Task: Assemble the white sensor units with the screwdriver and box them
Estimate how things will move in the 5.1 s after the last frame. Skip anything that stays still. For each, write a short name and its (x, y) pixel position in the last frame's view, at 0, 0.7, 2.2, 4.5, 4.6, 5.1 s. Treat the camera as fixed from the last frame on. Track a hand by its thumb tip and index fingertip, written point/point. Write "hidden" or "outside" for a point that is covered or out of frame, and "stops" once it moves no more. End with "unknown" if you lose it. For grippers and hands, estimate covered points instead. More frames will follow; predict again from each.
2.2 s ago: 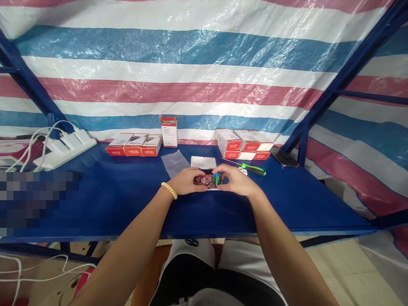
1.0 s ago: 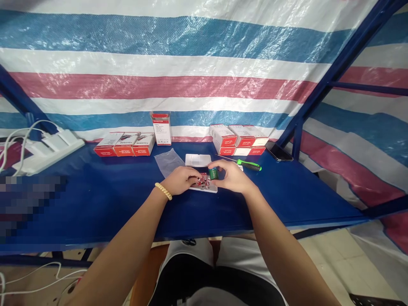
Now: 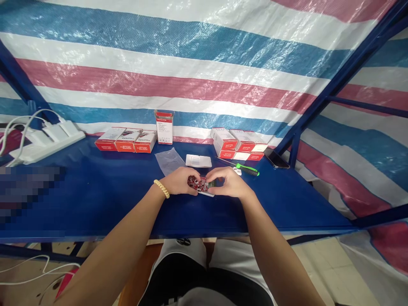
white sensor base shell: (204, 191) (203, 189) (206, 187) (203, 180) stops
left hand: (198, 195)/(201, 184) (201, 186)/(200, 184) (200, 182)/(206, 181) (197, 192)/(202, 178) (197, 192)/(202, 178) (200, 192)/(204, 169)
right hand: (209, 190)/(206, 184) (209, 191)/(206, 183) (216, 194)/(208, 187) unknown

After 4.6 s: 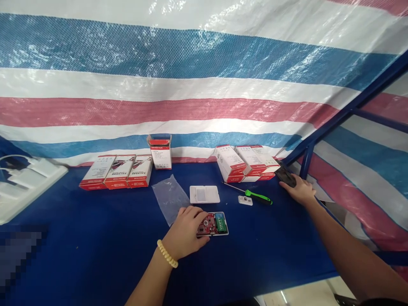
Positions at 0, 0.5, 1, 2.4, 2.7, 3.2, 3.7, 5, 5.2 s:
left hand: (207, 238)/(210, 217) (210, 236)/(212, 207) (211, 232)/(207, 203) (170, 177)/(162, 168) (168, 171)/(159, 162) (154, 178)/(147, 170) (186, 195)/(187, 193) (193, 201)/(193, 201) (192, 201)/(193, 201)
right hand: (280, 180)/(291, 175) (280, 183)/(285, 171) (279, 179)/(291, 169) (283, 182)/(298, 174) stops

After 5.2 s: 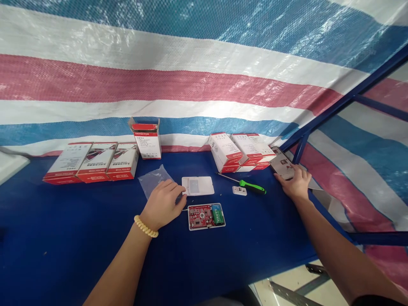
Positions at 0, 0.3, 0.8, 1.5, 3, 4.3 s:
right hand: (275, 172)/(290, 163) (275, 172)/(290, 163) (275, 172)/(288, 165) (275, 172)/(288, 167) (274, 174)/(284, 170) (273, 173)/(288, 170)

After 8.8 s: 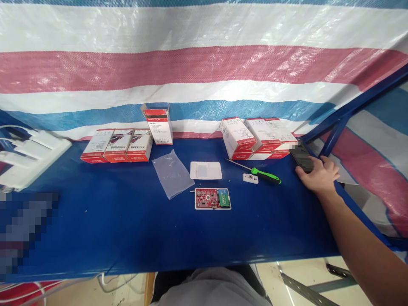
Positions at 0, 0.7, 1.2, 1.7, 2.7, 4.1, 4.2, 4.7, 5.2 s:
white sensor cover: (206, 171) (206, 171) (206, 171) (207, 172) (207, 171) (206, 167) (206, 167) (202, 163) (202, 164)
right hand: (296, 164)/(308, 155) (296, 164)/(309, 155) (296, 164)/(304, 158) (296, 165)/(303, 156) (293, 166)/(303, 156) (291, 165)/(297, 155) (292, 165)/(304, 152) (301, 166)/(308, 162) (297, 166)/(304, 161)

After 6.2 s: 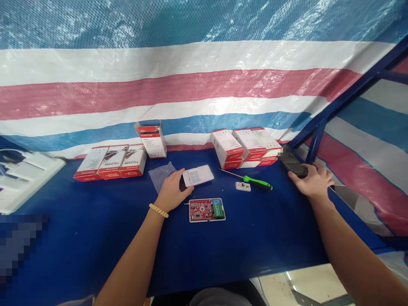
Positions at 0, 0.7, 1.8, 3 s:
left hand: (191, 185)/(185, 169) (191, 186)/(185, 169) (191, 186)/(184, 167) outside/(168, 293)
right hand: (288, 170)/(299, 164) (280, 171)/(291, 160) (282, 170)/(293, 162) (285, 170)/(294, 163)

